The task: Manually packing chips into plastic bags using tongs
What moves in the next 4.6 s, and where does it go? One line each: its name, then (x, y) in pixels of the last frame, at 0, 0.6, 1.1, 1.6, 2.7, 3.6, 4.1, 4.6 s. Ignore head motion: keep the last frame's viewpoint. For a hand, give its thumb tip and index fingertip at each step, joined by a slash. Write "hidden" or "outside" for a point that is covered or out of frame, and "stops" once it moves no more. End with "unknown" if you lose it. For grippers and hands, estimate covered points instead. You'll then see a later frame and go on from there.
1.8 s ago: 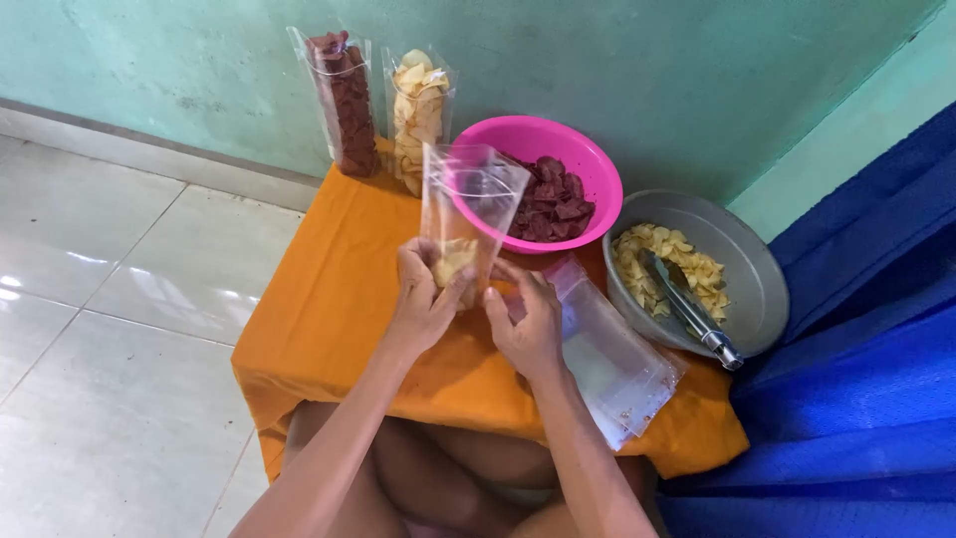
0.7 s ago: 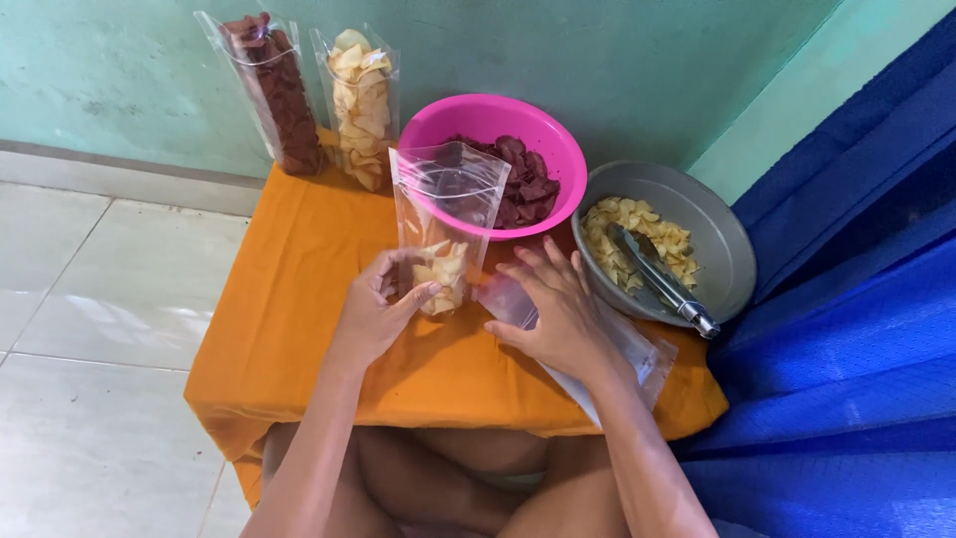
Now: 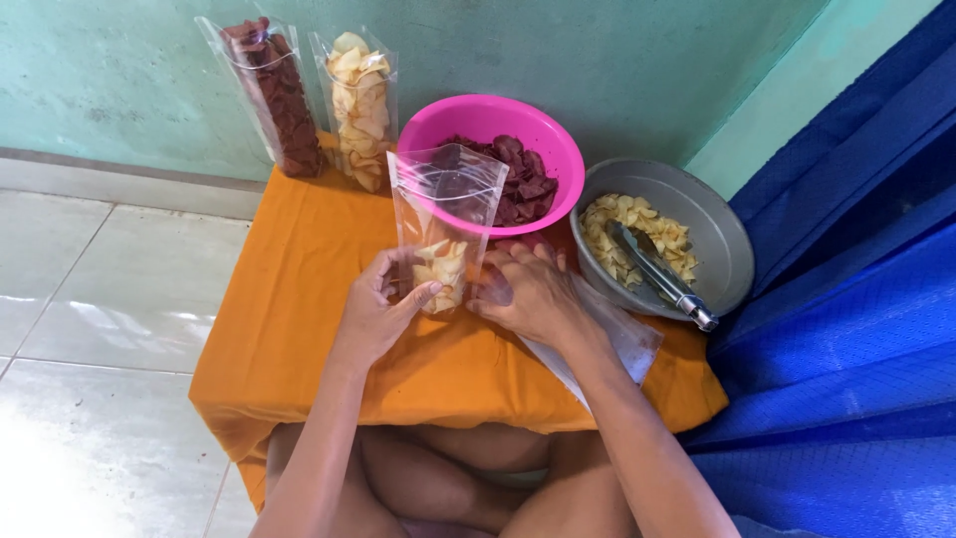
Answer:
clear zip bag partly filled with yellow chips: (442, 235) (426, 229) (417, 244) (410, 245) (422, 275) (427, 250) (422, 253) (427, 245)
left hand: (443, 287)/(426, 259) (420, 274)/(403, 233) (376, 271)/(376, 261) (366, 214)/(356, 197) (363, 245)/(363, 247) (376, 275)/(381, 270) (449, 236)/(409, 231) (479, 234)/(418, 153)
right hand: (474, 307)/(484, 264) (456, 265)/(451, 257) (438, 281)/(438, 282) (435, 280)/(432, 279) (473, 248)/(472, 256) (454, 271)/(454, 274) (440, 287)/(441, 291) (441, 291)/(443, 289)

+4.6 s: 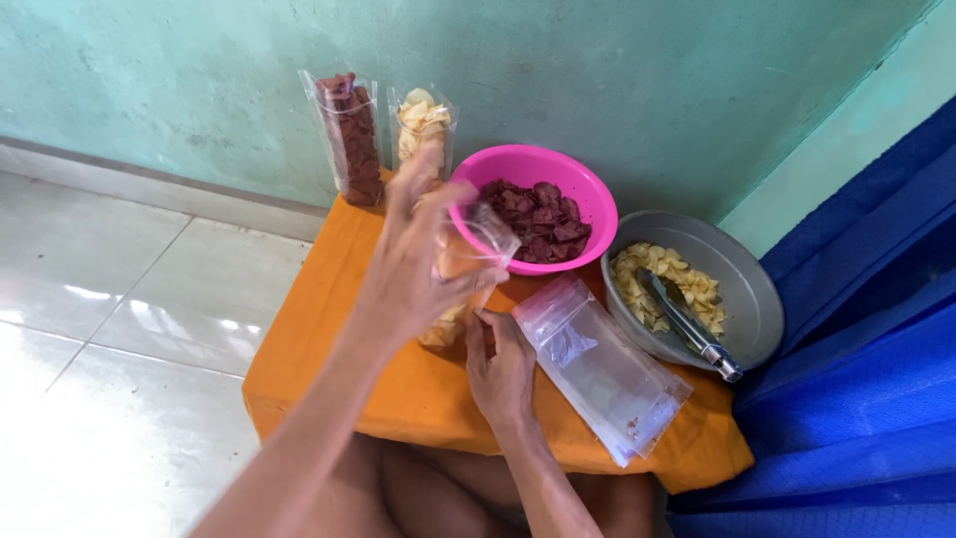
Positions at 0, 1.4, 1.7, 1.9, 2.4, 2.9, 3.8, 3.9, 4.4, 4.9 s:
clear zip bag partly filled with yellow chips: (468, 272) (455, 272) (450, 273) (455, 277) (461, 266) (475, 267) (538, 271) (540, 269) (538, 269) (548, 276)
metal tongs: (689, 324) (689, 324) (689, 324) (689, 324) (689, 324) (689, 324) (783, 278) (791, 287) (763, 274) (723, 279)
left hand: (516, 266)/(472, 191) (457, 301)/(458, 274) (472, 313)/(442, 286) (482, 318)/(437, 289) (486, 313)/(438, 286) (510, 306)/(439, 250) (526, 316)/(504, 264) (528, 316)/(504, 262) (525, 316)/(507, 262) (538, 319)/(515, 264)
right hand: (473, 318)/(475, 316) (482, 297)/(481, 275) (478, 308)/(467, 290) (479, 313)/(467, 301) (484, 311)/(469, 295) (549, 323)/(533, 285) (788, 272)/(810, 278) (797, 276)/(821, 282) (785, 273)/(785, 278) (726, 282)/(749, 271)

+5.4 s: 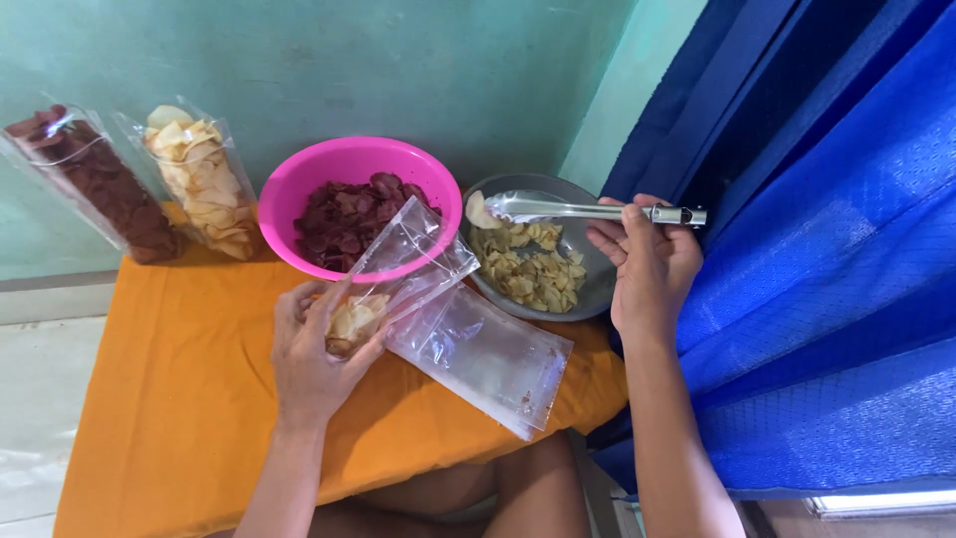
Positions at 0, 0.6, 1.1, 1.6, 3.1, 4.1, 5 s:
clear zip bag partly filled with yellow chips: (391, 284) (386, 277) (383, 277) (387, 276) (380, 274) (376, 271) (385, 272)
metal tongs: (592, 211) (544, 217) (579, 202) (564, 225) (587, 210) (573, 181) (564, 212)
left hand: (386, 331)/(348, 282) (383, 325)/(341, 281) (383, 329)/(339, 281) (383, 327)/(344, 283) (382, 329)/(324, 274) (381, 333)/(332, 273) (383, 329)/(336, 273)
right hand: (632, 210)/(639, 203) (551, 218)/(572, 203) (623, 201)/(631, 197) (572, 221)/(592, 210) (602, 209)/(622, 206) (616, 173)/(622, 170) (578, 206)/(598, 203)

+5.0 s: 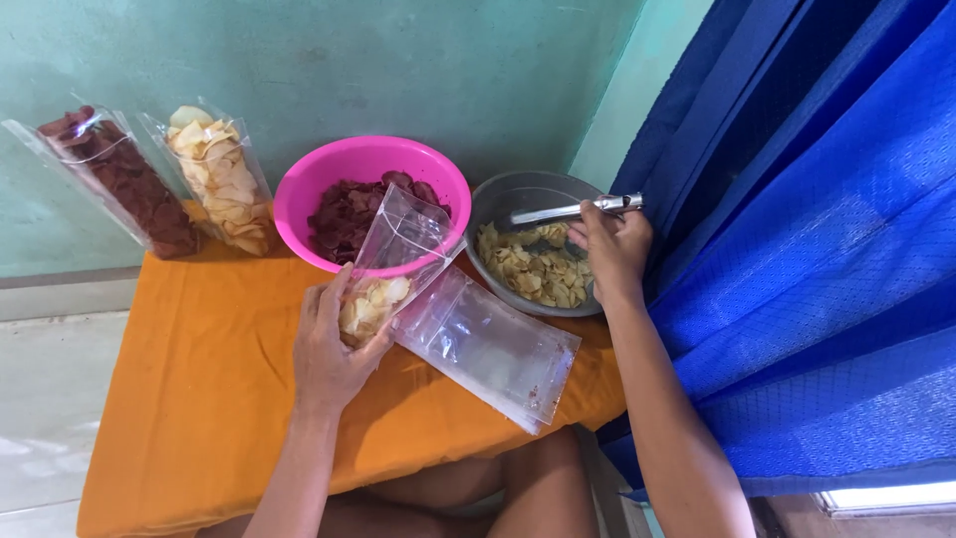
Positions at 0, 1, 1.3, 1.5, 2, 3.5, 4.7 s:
metal tongs: (572, 211) (536, 199) (568, 199) (560, 215) (585, 196) (566, 241) (632, 192)
right hand: (586, 205)/(606, 202) (574, 183)/(581, 178) (590, 193)/(608, 185) (571, 209)/(591, 201) (619, 192)/(631, 186) (567, 247)/(585, 220) (655, 190)/(671, 184)

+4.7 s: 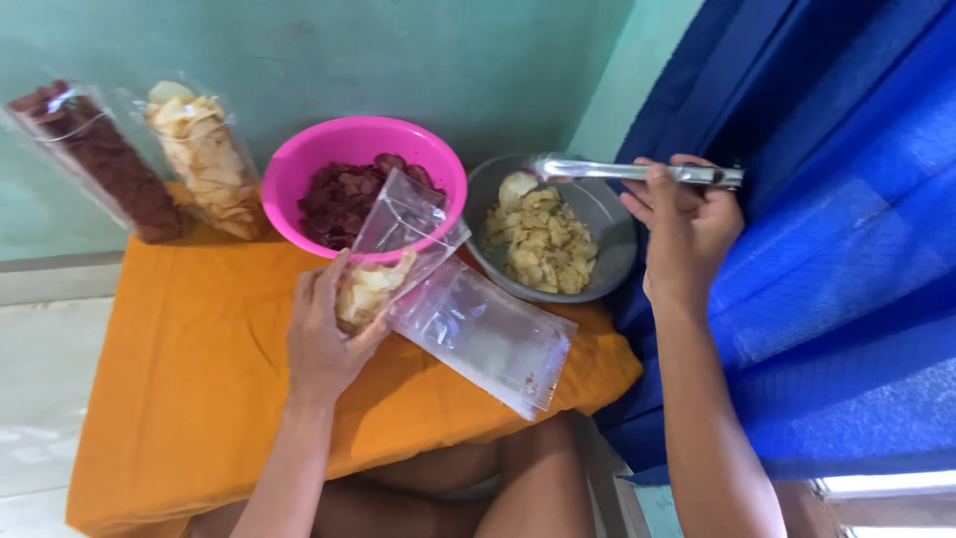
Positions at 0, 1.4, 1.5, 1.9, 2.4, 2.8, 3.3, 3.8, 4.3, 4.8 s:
metal tongs: (635, 172) (603, 185) (583, 181) (593, 169) (604, 186) (583, 179) (605, 188) (607, 193) (609, 190) (618, 175)
right hand: (660, 170)/(675, 164) (632, 181)/(648, 174) (623, 176)/(635, 171) (613, 164)/(635, 159) (610, 179)/(632, 168) (627, 171)/(635, 166) (614, 184)/(639, 175) (608, 185)/(631, 174) (613, 187)/(630, 176) (642, 170)/(660, 166)

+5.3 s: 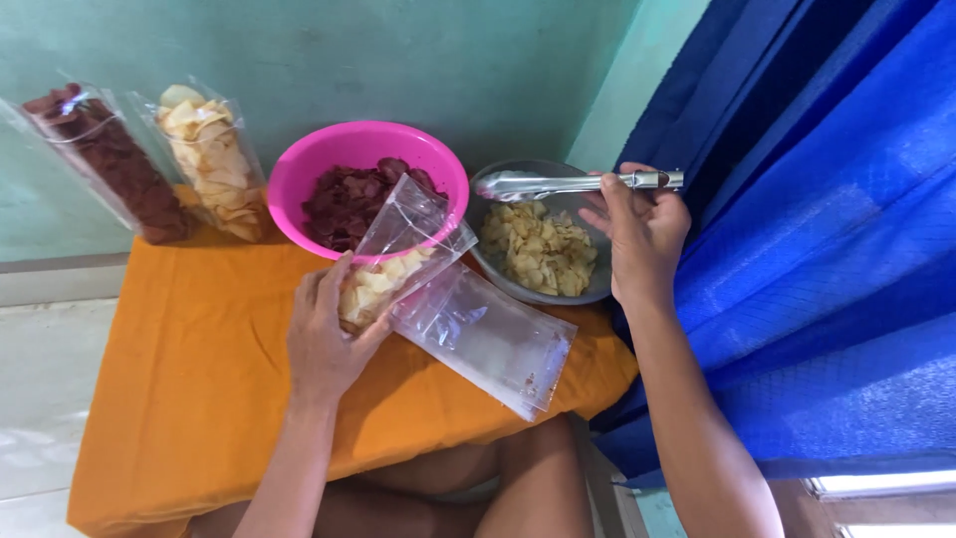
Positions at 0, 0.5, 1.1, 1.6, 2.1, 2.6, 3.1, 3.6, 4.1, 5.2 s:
metal tongs: (580, 184) (599, 202) (564, 184) (589, 198) (592, 184) (619, 210) (627, 206) (561, 193) (593, 217) (602, 216)
right hand: (610, 177)/(625, 172) (600, 200)/(623, 184) (594, 177)/(609, 168) (589, 197)/(608, 184) (629, 181)/(640, 175) (620, 207)/(646, 192) (634, 206)/(655, 193) (602, 185)/(613, 178) (596, 215)/(618, 201) (602, 213)/(626, 198)

